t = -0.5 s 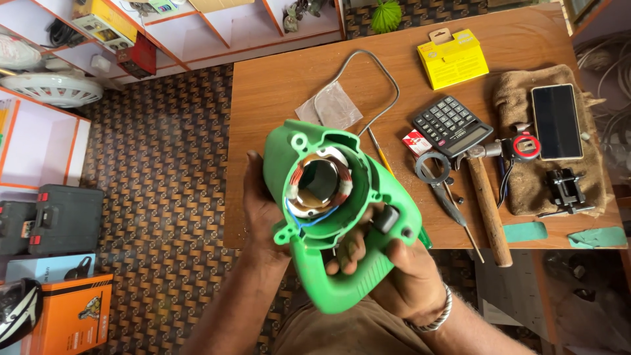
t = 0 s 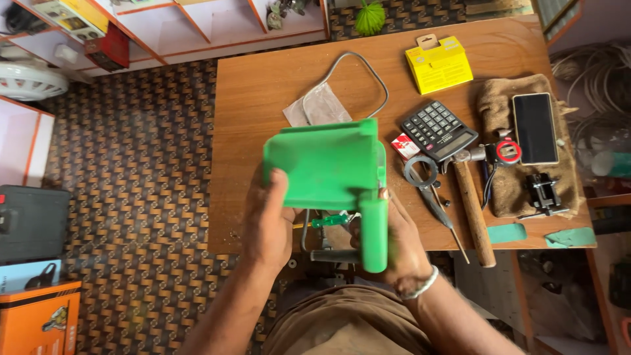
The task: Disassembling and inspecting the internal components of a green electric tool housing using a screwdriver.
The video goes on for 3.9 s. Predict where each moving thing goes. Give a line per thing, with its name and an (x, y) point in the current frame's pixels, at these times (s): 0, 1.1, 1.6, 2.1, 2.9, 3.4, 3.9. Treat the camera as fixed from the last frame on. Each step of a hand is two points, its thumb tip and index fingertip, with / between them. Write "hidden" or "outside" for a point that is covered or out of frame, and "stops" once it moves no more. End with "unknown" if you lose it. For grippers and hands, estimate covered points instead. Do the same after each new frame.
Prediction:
green power tool housing: (330, 177) (399, 278) (334, 263) (268, 223) (279, 209) (276, 199) (270, 195)
grey power cord: (367, 67) (305, 139) (302, 140) (297, 141) (287, 125) stops
left hand: (278, 173)/(293, 153) (328, 243)/(328, 239) (293, 222)/(306, 201) (237, 195)/(250, 194) (273, 188)/(265, 204) (265, 182)/(251, 181) (251, 179)/(256, 174)
right hand: (385, 195)/(368, 193) (378, 227)/(381, 196) (301, 247)/(286, 213) (303, 222)/(297, 215) (305, 208)/(286, 220) (310, 200)/(300, 215) (437, 235)/(450, 227)

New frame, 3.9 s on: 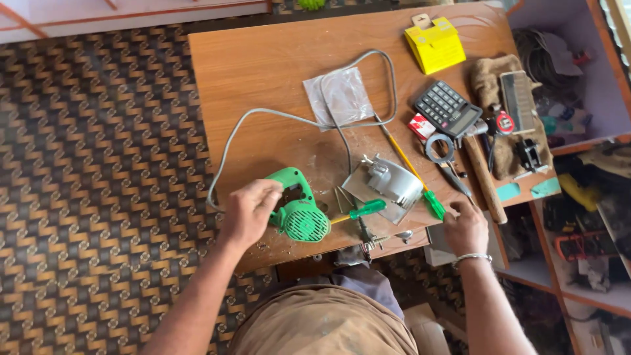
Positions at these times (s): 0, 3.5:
long yellow screwdriver with green handle: (409, 168) (312, 235)
left hand: (276, 191)/(278, 184) (161, 171)/(199, 220)
right hand: (442, 212)/(450, 203) (384, 308)/(373, 287)

